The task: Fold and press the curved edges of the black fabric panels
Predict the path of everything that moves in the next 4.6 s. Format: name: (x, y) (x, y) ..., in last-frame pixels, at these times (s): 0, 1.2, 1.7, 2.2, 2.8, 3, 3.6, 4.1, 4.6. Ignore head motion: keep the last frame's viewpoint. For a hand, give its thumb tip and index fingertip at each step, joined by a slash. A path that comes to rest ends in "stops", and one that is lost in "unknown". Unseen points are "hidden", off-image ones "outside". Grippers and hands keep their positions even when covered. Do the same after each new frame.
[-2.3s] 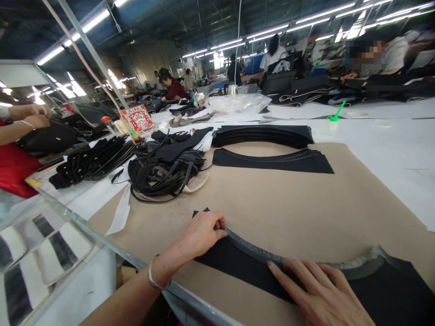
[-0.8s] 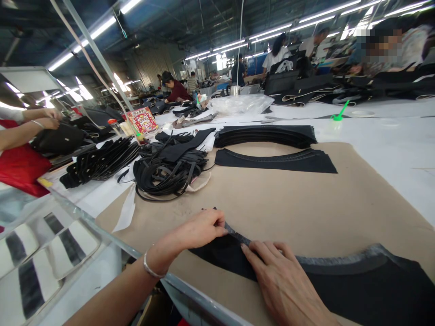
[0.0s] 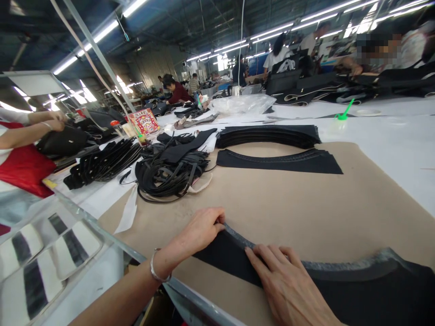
curved black fabric panel: (299, 283) (276, 272) (276, 273) (274, 274) (268, 272) (264, 268) (259, 268) (257, 266) (253, 265)
left hand: (223, 227)/(224, 226) (213, 215)/(214, 212) (212, 216)/(212, 211) (206, 228)/(220, 222) (207, 215)/(216, 205) (211, 218)/(221, 212) (208, 216)/(215, 223) (198, 214)/(211, 219) (195, 226)/(209, 224)

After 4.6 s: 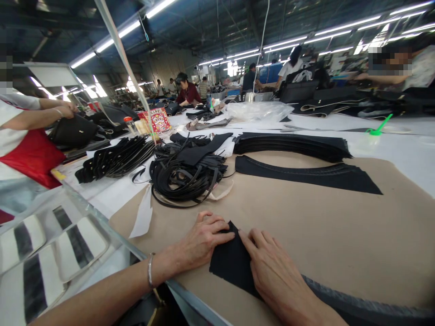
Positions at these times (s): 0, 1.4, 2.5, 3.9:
curved black fabric panel: (298, 297) (287, 290) (335, 317) outside
left hand: (222, 239)/(237, 238) (223, 243)/(236, 237) (245, 246)/(256, 250) (265, 274)/(287, 272)
right hand: (258, 253)/(238, 234) (239, 245)/(229, 227) (266, 262)/(259, 257) (300, 285)/(287, 288)

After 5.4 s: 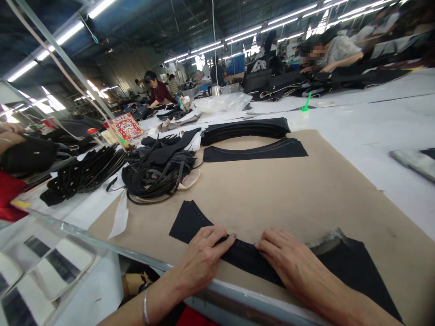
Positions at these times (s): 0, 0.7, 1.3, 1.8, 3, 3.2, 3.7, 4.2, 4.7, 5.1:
curved black fabric panel: (258, 261) (253, 270) (255, 271) (247, 271) (240, 262) (239, 261) (240, 262) (244, 263) (246, 263) (247, 265)
left hand: (220, 250)/(238, 238) (234, 260)/(249, 247) (238, 262)/(254, 252) (240, 266)/(256, 256) (261, 280)/(276, 263) (260, 280)/(275, 264) (266, 279)/(286, 270) (286, 290)/(304, 271) (290, 290)/(311, 276) (302, 288)/(323, 275)
right hand: (264, 250)/(261, 259) (256, 257)/(248, 258) (277, 265)/(267, 268) (265, 263)/(260, 266) (282, 274)/(276, 277) (286, 273)/(285, 282) (303, 280)/(303, 290) (314, 281)/(314, 289) (330, 285)/(317, 281) (330, 283)/(325, 282)

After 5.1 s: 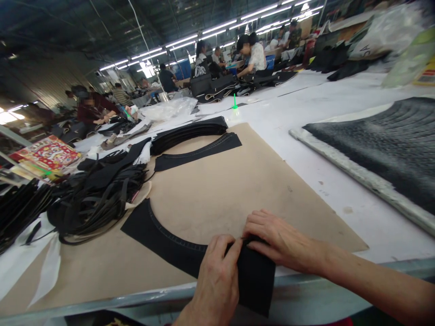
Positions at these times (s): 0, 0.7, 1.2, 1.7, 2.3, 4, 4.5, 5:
curved black fabric panel: (188, 259) (190, 254) (192, 255) (193, 255) (195, 256) (146, 277) (145, 259) (179, 185)
left hand: (232, 257)/(246, 239) (238, 261)/(250, 242) (242, 261)/(253, 240) (238, 261)/(254, 240) (240, 262)/(260, 236) (222, 283)/(207, 239) (194, 247)/(195, 234) (176, 209)/(181, 205)
right hand: (250, 244)/(247, 244) (257, 243)/(254, 249) (269, 244)/(255, 247) (276, 237)/(260, 234) (285, 250)/(270, 248) unknown

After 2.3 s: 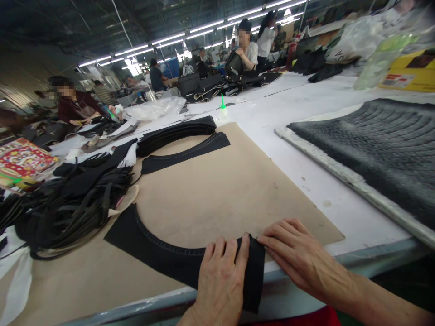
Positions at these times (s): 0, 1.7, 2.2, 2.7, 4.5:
curved black fabric panel: (175, 264) (124, 291) (126, 270) (160, 189) (244, 135)
left hand: (228, 262)/(247, 235) (211, 285)/(196, 241) (184, 250)/(184, 237) (163, 213)/(169, 208) (388, 249)/(428, 247)

